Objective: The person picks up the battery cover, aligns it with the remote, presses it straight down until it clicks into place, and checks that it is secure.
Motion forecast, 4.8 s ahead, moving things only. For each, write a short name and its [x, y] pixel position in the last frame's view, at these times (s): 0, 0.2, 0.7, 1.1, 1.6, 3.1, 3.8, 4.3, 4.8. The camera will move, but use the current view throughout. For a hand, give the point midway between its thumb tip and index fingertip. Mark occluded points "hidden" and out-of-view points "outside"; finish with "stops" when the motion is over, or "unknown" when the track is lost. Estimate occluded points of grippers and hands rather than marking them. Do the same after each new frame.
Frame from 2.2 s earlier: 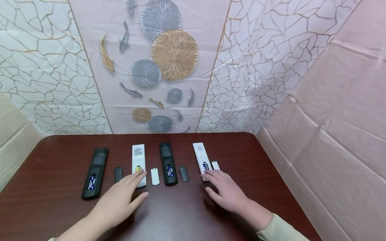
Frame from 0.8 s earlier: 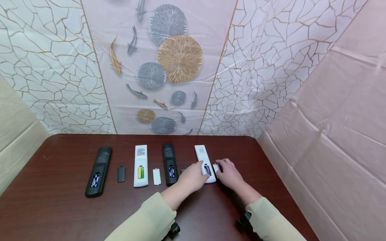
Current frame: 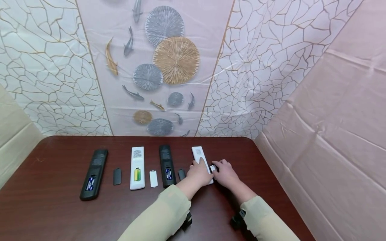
white battery cover: [213, 169] [214, 168] [213, 169] [214, 170] [216, 172] [216, 167] [208, 171] stops
left hand: [210, 164] [209, 164] [210, 163] [212, 164] [205, 160] stops

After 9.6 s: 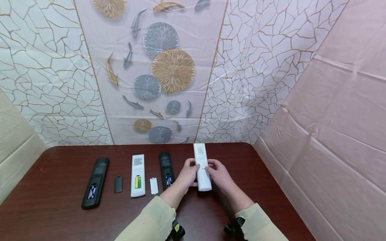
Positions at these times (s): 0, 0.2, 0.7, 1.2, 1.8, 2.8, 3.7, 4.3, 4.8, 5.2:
left hand: [201, 161] [201, 160] [202, 162] [202, 165] [203, 168] [203, 168] [184, 164] [177, 161] [173, 162] [172, 163]
right hand: [209, 164] [209, 163] [210, 164] [216, 168] [217, 170] [215, 170] [200, 168] [189, 172] [184, 176] [184, 177]

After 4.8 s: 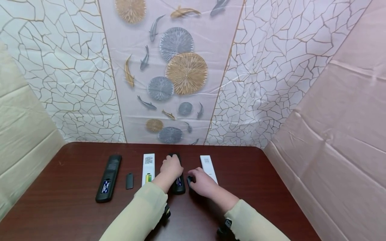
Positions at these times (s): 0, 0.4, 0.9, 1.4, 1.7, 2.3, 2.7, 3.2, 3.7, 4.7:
black remote control: [179, 175] [179, 175] [180, 175] [181, 173] [182, 171] [182, 170] [181, 171] [183, 169] [185, 167] [186, 165]
left hand: [183, 162] [181, 163] [182, 162] [184, 161] [185, 159] [180, 158] [180, 158] [181, 155] [183, 154] [185, 154]
right hand: [193, 177] [193, 178] [193, 178] [193, 179] [193, 179] [192, 177] [192, 174] [194, 168] [191, 169] [191, 170]

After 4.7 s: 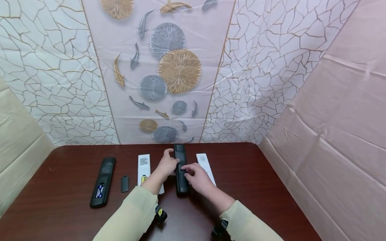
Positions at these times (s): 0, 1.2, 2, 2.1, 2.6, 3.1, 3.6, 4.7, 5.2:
right hand: [187, 170] [189, 164] [189, 164] [189, 164] [187, 164] [188, 163] [188, 164] [197, 170] [197, 170]

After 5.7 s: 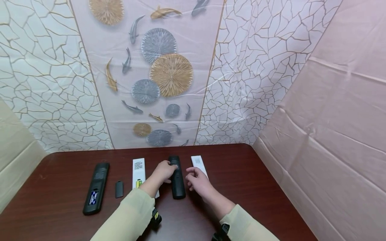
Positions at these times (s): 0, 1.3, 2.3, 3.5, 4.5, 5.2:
white battery cover: [157, 195] [157, 195] [154, 190] [153, 189] [153, 187] [157, 183]
left hand: [177, 163] [160, 162] [145, 167] [146, 165] [141, 163] [142, 159]
right hand: [191, 173] [169, 175] [160, 183] [158, 185] [158, 179] [163, 174]

